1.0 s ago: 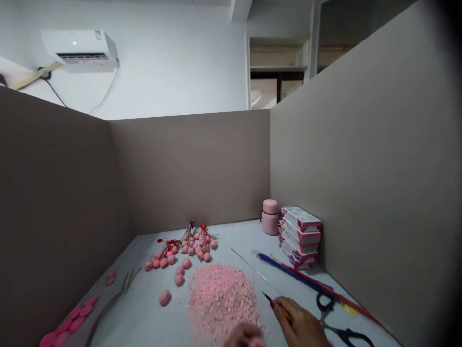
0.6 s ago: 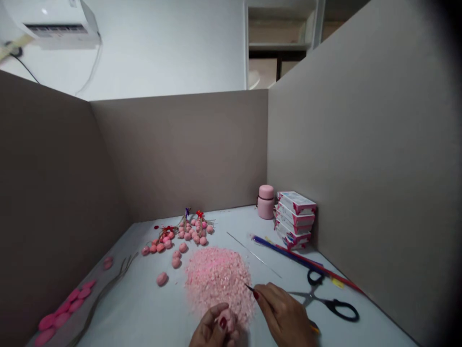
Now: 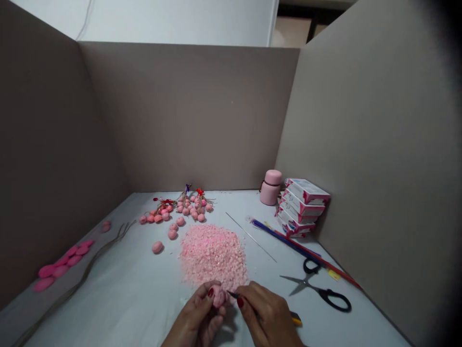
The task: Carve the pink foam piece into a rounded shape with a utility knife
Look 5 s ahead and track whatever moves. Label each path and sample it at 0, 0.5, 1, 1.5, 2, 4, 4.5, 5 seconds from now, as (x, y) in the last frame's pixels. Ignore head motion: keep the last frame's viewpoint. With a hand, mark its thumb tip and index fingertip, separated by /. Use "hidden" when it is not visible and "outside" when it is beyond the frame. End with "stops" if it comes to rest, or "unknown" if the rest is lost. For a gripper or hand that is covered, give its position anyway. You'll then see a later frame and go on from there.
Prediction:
pink foam piece: (218, 296) (221, 295) (223, 299) (224, 301) (224, 304) (224, 297) (228, 301) (227, 301)
yellow and black utility knife: (266, 308) (265, 312) (266, 310) (266, 310) (275, 300) (267, 306) (269, 310) (270, 314)
left hand: (217, 291)/(219, 285) (224, 297)/(227, 283) (226, 297)/(228, 291) (227, 300)/(229, 303) (226, 302)/(228, 306) (224, 295)/(225, 300) (227, 298)/(230, 293) (228, 302)/(230, 304)
right hand: (242, 301)/(234, 304) (236, 306)/(233, 308) (240, 305)/(234, 312) (240, 302)/(237, 316) (247, 287)/(243, 300) (245, 288)/(241, 300) unknown

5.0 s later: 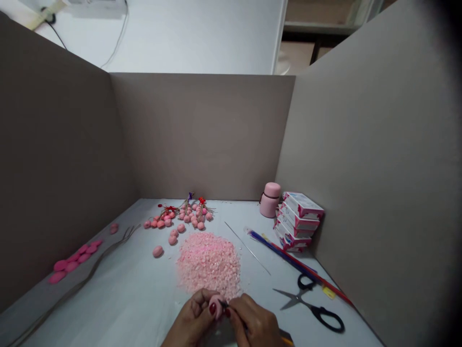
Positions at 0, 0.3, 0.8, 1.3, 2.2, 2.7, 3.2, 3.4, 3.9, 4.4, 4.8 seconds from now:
pink foam piece: (216, 306) (217, 308) (221, 314) (217, 305) (216, 304) (216, 306) (215, 308) (217, 310) (214, 306) (213, 308) (214, 312)
yellow and black utility knife: (257, 323) (258, 323) (262, 317) (258, 324) (266, 313) (257, 321) (258, 325) (265, 320) (256, 326) stops
left hand: (217, 306)/(220, 309) (218, 306)/(219, 300) (220, 312)/(221, 310) (218, 307)/(221, 302) (220, 308)/(220, 307) (221, 307)/(218, 297) (224, 309)/(218, 302) (225, 312)/(219, 307) (224, 310)/(217, 304) (216, 312)/(216, 305) (217, 316)/(216, 312)
right hand: (233, 306)/(227, 315) (233, 307)/(227, 318) (237, 298)/(234, 313) (232, 314)/(227, 324) (241, 291)/(238, 308) (232, 308)/(228, 319) (230, 310)/(226, 321) (236, 299)/(234, 313) (230, 311)/(225, 321) (230, 314)/(227, 324) (228, 317)/(225, 326)

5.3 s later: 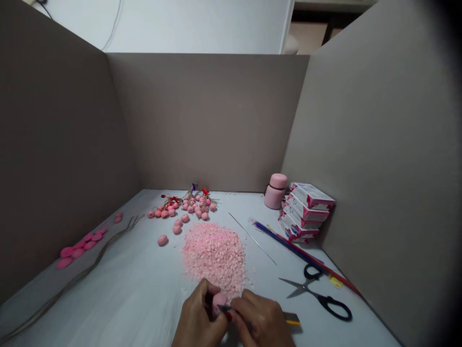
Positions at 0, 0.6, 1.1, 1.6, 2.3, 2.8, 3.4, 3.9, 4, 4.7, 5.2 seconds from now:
pink foam piece: (220, 303) (220, 300) (218, 300) (221, 305) (219, 302) (226, 308) (232, 312) (223, 281) (221, 276) (235, 297) (230, 293)
yellow and black utility knife: (261, 314) (262, 314) (263, 314) (261, 316) (270, 313) (276, 307) (291, 294) (290, 289) (289, 290) (257, 304) (269, 302)
left hand: (220, 312)/(220, 302) (220, 304)/(219, 303) (223, 299)/(219, 304) (221, 307)/(220, 305) (216, 309)/(219, 302) (217, 306)/(227, 312) (226, 313)/(234, 315) unknown
right hand: (233, 309)/(230, 317) (235, 305)/(232, 316) (239, 295)/(236, 308) (232, 309)/(229, 318) (242, 292)/(238, 303) (246, 286)/(243, 292) (259, 272)/(260, 271) (267, 265)/(261, 266) (265, 266)/(259, 268) (236, 296)/(234, 297) (249, 288)/(245, 300)

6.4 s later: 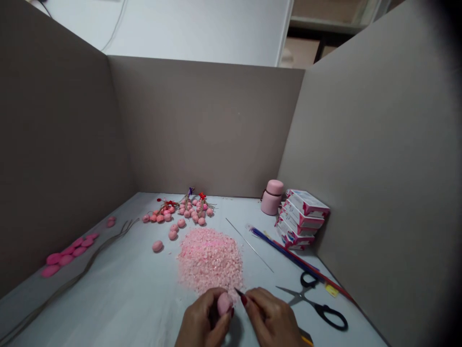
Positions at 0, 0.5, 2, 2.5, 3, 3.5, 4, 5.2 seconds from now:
yellow and black utility knife: (274, 318) (268, 325) (276, 319) (267, 325) (277, 317) (273, 322) (268, 324) (276, 319)
left hand: (229, 308)/(231, 305) (225, 300)/(228, 309) (230, 308)/(231, 307) (228, 311)/(229, 306) (230, 313)/(231, 304) (228, 301)/(229, 288) (236, 308)/(230, 297) (238, 308)/(230, 298)
right hand: (244, 297)/(243, 312) (239, 311)/(237, 322) (246, 294)/(245, 312) (239, 314)/(236, 329) (249, 293)/(247, 309) (244, 300)/(241, 314) (241, 310)/(239, 327) (247, 298)/(245, 316)

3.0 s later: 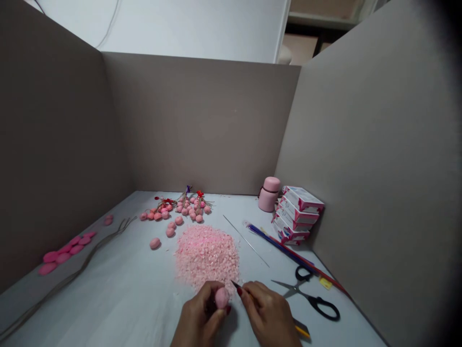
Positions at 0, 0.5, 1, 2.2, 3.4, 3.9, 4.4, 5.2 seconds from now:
yellow and black utility knife: (271, 309) (267, 314) (262, 316) (269, 311) (262, 314) stops
left hand: (225, 306)/(226, 297) (223, 294)/(224, 282) (230, 301)/(225, 291) (233, 301)/(225, 292) (223, 295)/(224, 280) (223, 290)/(228, 294) (225, 293)/(229, 305) (224, 292)/(227, 302)
right hand: (244, 287)/(242, 302) (239, 294)/(236, 307) (235, 303)/(234, 320) (242, 292)/(240, 309) (238, 298)/(234, 310) (237, 299)/(234, 313) (237, 303)/(234, 320) (236, 305)/(233, 320)

